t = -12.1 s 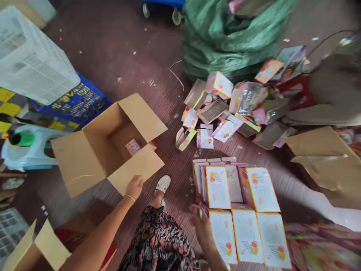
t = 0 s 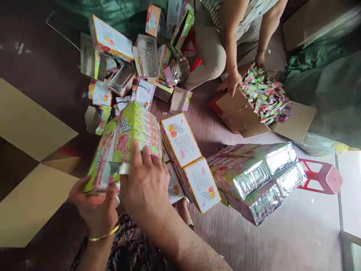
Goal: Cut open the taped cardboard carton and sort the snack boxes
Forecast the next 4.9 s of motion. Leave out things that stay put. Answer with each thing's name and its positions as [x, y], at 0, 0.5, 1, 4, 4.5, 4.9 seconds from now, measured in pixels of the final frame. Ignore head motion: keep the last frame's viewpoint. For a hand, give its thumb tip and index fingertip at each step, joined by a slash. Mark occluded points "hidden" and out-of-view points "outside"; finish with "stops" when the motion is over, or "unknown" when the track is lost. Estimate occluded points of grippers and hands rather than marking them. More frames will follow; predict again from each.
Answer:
green snack box: [138, 137] [149, 145] [152, 145] [181, 186] [181, 186] hidden
red-edged snack box with white back: [140, 163] [140, 163] [140, 163] [154, 153] [160, 143] [160, 143]
red-edged snack box with white back: [153, 193] [153, 193] [153, 193] [155, 240] [192, 222] [186, 200]
right hand: [123, 168]/[134, 142] [149, 177]/[147, 163] [167, 178]/[167, 166] [176, 233]/[167, 222] [189, 223]/[202, 199] [176, 245]/[174, 217]

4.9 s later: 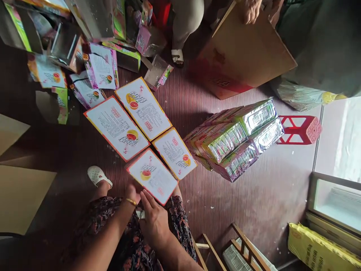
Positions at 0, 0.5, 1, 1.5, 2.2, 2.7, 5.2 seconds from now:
red-edged snack box with white back: [152, 176] [157, 171] [157, 170] [157, 170] [157, 170] [157, 170] hidden
small utility knife: hidden [192, 162] [196, 158] [191, 124] [172, 104] hidden hidden
left hand: [135, 172]/[147, 169] [144, 164]/[148, 162] [138, 130]/[127, 120] [149, 101]/[141, 88] [144, 99]/[136, 87] [146, 100]/[137, 88] unknown
right hand: [142, 216]/[140, 194] [193, 159]/[189, 154] [195, 156]/[189, 151] [191, 123]/[187, 124] [171, 103]/[168, 108] unknown

